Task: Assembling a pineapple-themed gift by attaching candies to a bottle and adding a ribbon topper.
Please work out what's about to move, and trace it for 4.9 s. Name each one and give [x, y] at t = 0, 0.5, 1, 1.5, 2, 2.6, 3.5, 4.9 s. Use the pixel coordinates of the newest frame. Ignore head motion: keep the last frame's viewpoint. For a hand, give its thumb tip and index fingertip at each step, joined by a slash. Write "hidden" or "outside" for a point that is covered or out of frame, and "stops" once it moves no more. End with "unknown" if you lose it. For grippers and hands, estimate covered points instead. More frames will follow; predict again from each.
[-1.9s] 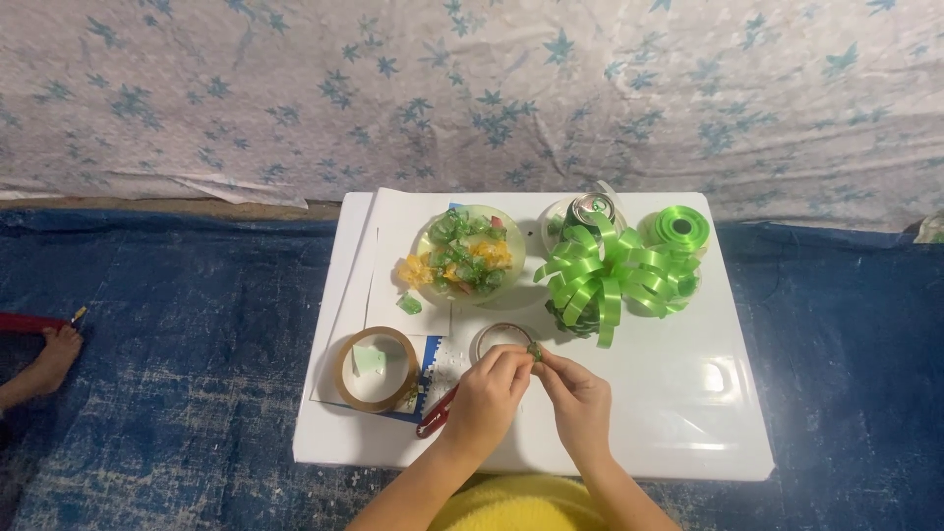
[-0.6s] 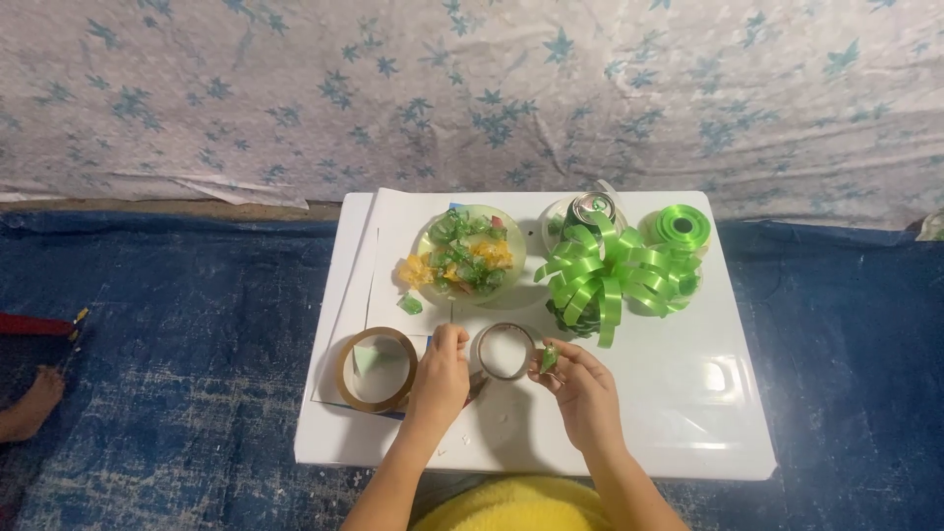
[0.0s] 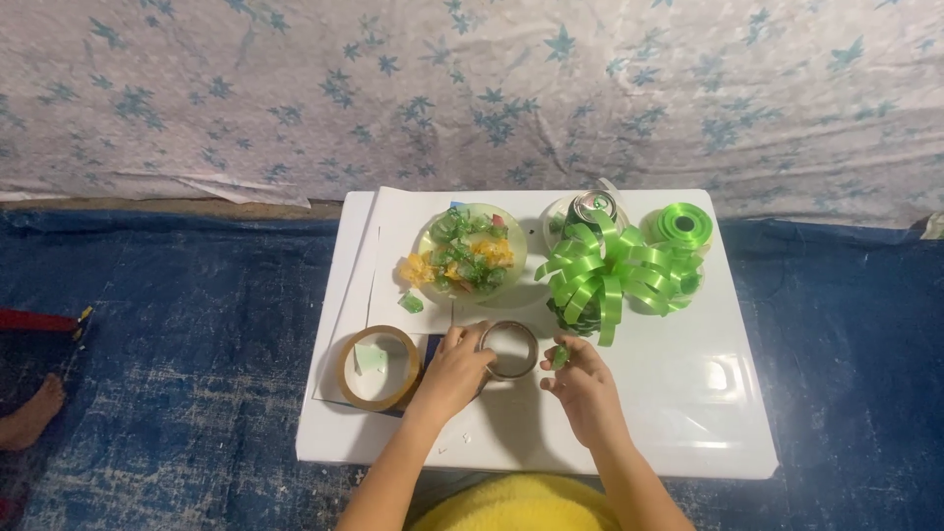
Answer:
green wrapped candy: [559, 357] [570, 352] [571, 363] [573, 374] [573, 374] [566, 379] [538, 368] [526, 378]
thin tape roll: [509, 350] [509, 356] [522, 339] [521, 348] [523, 353] [514, 358] [511, 334] [509, 330]
red thread snips: hidden hidden [470, 390] [478, 392] [527, 406] [527, 406] [476, 394] hidden
left hand: [484, 369]/[489, 363] [500, 388]/[505, 383] [464, 410]/[462, 380] [476, 411]/[474, 385] [519, 413]/[530, 438] [522, 413]/[528, 439] [481, 410]/[464, 386] [515, 376]/[500, 340]
right hand: [566, 377]/[560, 339] [534, 387]/[529, 371] [545, 373]/[543, 366] [547, 377]/[549, 369] [551, 381]/[550, 374] [542, 389]/[542, 386] [513, 375]/[511, 353] [527, 414]/[529, 328]

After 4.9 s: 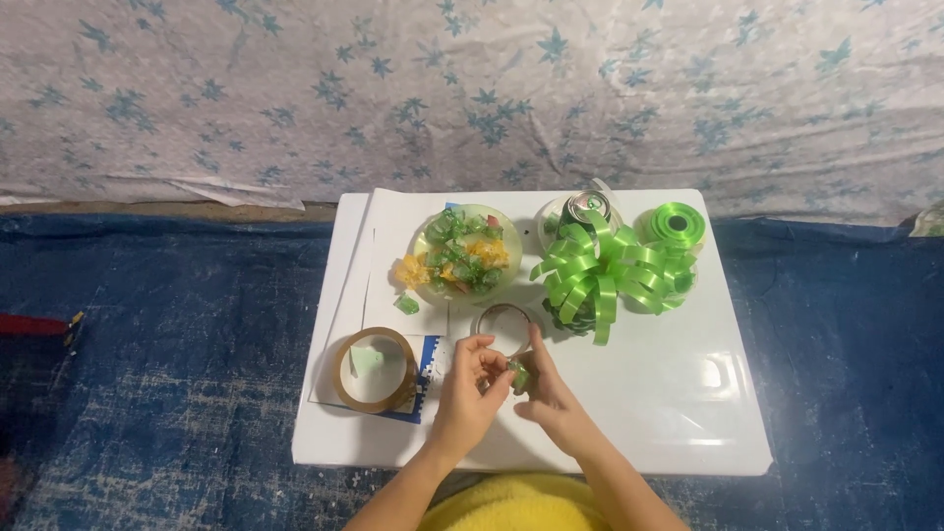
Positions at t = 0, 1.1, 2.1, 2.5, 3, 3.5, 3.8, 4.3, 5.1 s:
green wrapped candy: [521, 379] [528, 346] [514, 354] [517, 357] [521, 353] [519, 368] [521, 366] [531, 381] [483, 371]
left hand: [510, 378]/[495, 341] [512, 398]/[525, 366] [511, 371]/[502, 370] [511, 375]/[505, 374] [511, 376]/[510, 369] [506, 389]/[507, 380] [506, 386]/[509, 382] [508, 384]/[509, 329] [487, 382]/[487, 363]
right hand: [523, 415]/[523, 330] [537, 367]/[545, 331] [528, 377]/[525, 359] [526, 380]/[522, 381] [524, 376]/[524, 374] [523, 388]/[524, 387] [525, 388]/[524, 387] [545, 394]/[542, 394] [540, 391]/[512, 375]

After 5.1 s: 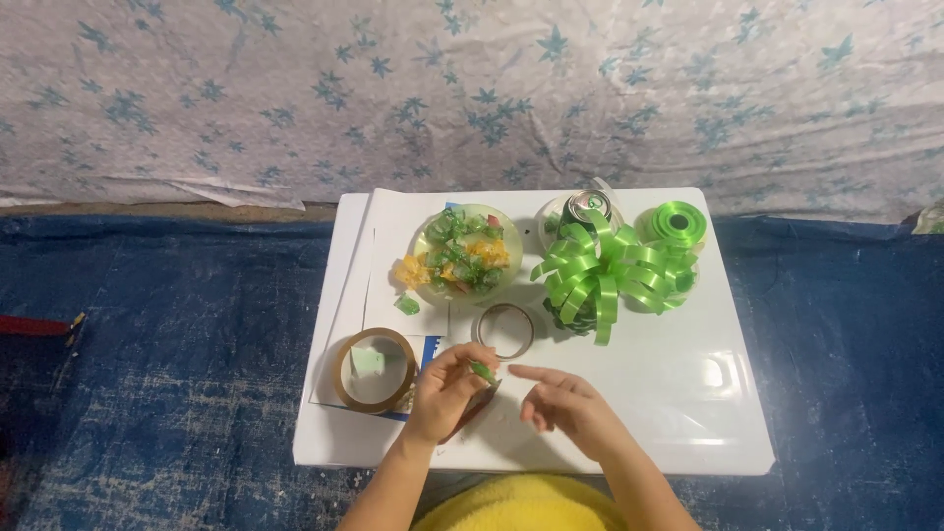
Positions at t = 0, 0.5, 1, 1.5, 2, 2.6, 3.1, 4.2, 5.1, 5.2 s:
green wrapped candy: [482, 370] [470, 374] [490, 382] [541, 385] [540, 381] [542, 383] hidden hidden hidden hidden
candy pineapple with green ribbon topper: [584, 291] [586, 292] [604, 283] [565, 313] [558, 319] [555, 320] [557, 317] [562, 318] [579, 315] [583, 316]
left hand: [486, 381]/[486, 361] [468, 385]/[466, 359] [488, 394]/[489, 366] [541, 398]/[539, 367] [540, 394]/[543, 371] [540, 397]/[542, 379] [537, 393]/[552, 390] [540, 386]/[529, 349] [541, 371]/[531, 368] [537, 371]/[531, 366]
right hand: [540, 389]/[512, 372] [579, 333]/[613, 273] [614, 299]/[615, 266] [587, 313]/[562, 292] [576, 316]/[553, 296] [573, 313]/[547, 297] [573, 312]/[548, 294] [571, 318]/[563, 287] [609, 316]/[574, 298] [612, 318]/[582, 298]

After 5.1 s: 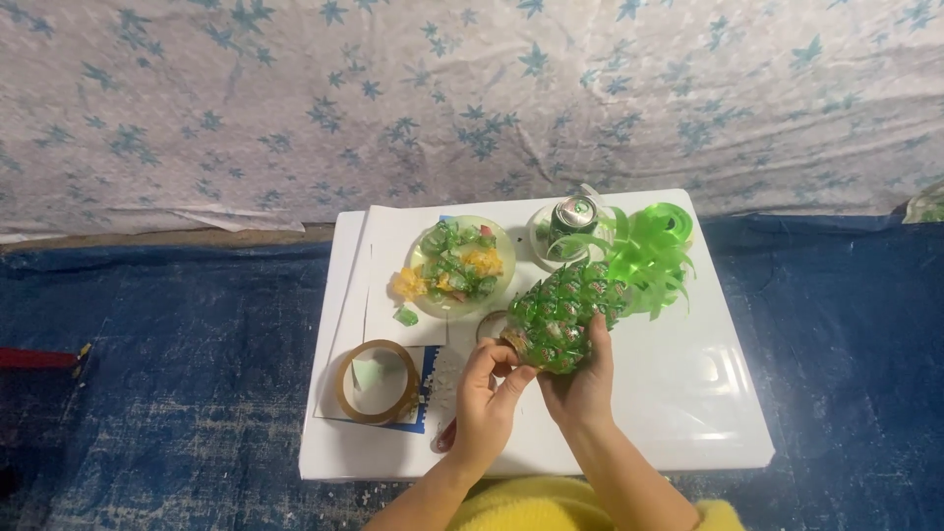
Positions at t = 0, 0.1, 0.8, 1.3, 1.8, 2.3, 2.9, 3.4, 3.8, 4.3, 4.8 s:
candy pineapple with green ribbon topper: [565, 314] [568, 315] [557, 319] [577, 318] [585, 320] [582, 328] [576, 335] [583, 323] [582, 323] [583, 322] [593, 317]
left hand: [534, 372]/[524, 369] [531, 372]/[525, 368] [527, 382]/[546, 379] [509, 364]/[515, 364] [522, 373]/[522, 351] [517, 368]/[515, 358] [522, 391]/[519, 371] [519, 369]/[535, 373] [539, 378]/[534, 372] [523, 370]/[527, 365] [552, 410]/[556, 367]
right hand: [598, 316]/[565, 300] [602, 317]/[573, 301] [583, 322]/[555, 316] [611, 325]/[580, 305] [615, 333]/[585, 309] [603, 354]/[582, 332] [593, 372]/[585, 328] [622, 338]/[577, 309] [620, 340]/[582, 309] [628, 332]/[575, 307] [635, 331]/[599, 306]

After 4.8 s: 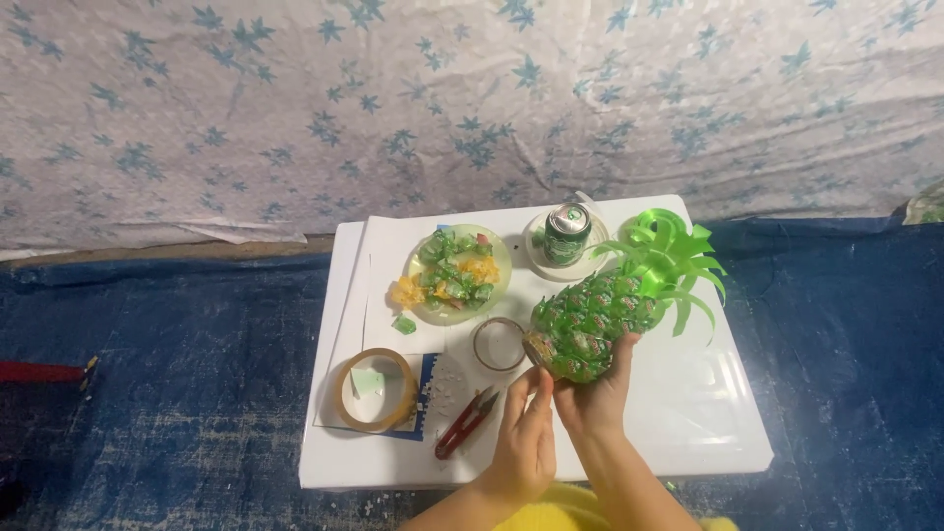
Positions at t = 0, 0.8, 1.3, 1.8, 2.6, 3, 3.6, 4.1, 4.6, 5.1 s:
left hand: [551, 416]/[553, 372] [553, 400]/[547, 361] [546, 412]/[538, 364] [544, 377]/[537, 361] [535, 387]/[539, 357] [543, 395]/[554, 365] [557, 389]/[544, 391] [521, 392]/[534, 382] [459, 367]/[470, 356] [454, 301]/[469, 275]
right hand: [633, 335]/[597, 311] [603, 344]/[623, 313] [629, 324]/[598, 304] [629, 337]/[597, 307] [623, 331]/[593, 307] [662, 319]/[593, 294] [643, 304]/[599, 278] [624, 295]/[592, 279] [576, 343]/[588, 294] [578, 337]/[598, 290]

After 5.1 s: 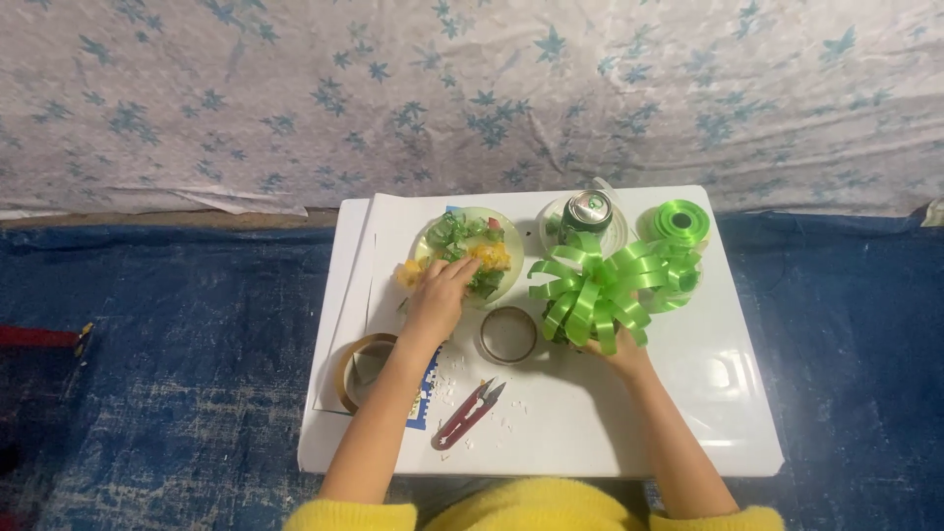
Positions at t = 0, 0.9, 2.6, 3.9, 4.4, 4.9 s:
left hand: [462, 287]/[479, 260] [454, 273]/[440, 268] [323, 346]/[327, 355] [319, 348]/[319, 358] [308, 335]/[309, 344] [308, 299]/[313, 287]
right hand: [586, 329]/[609, 281] [569, 385]/[566, 386] [746, 310]/[731, 325] unknown

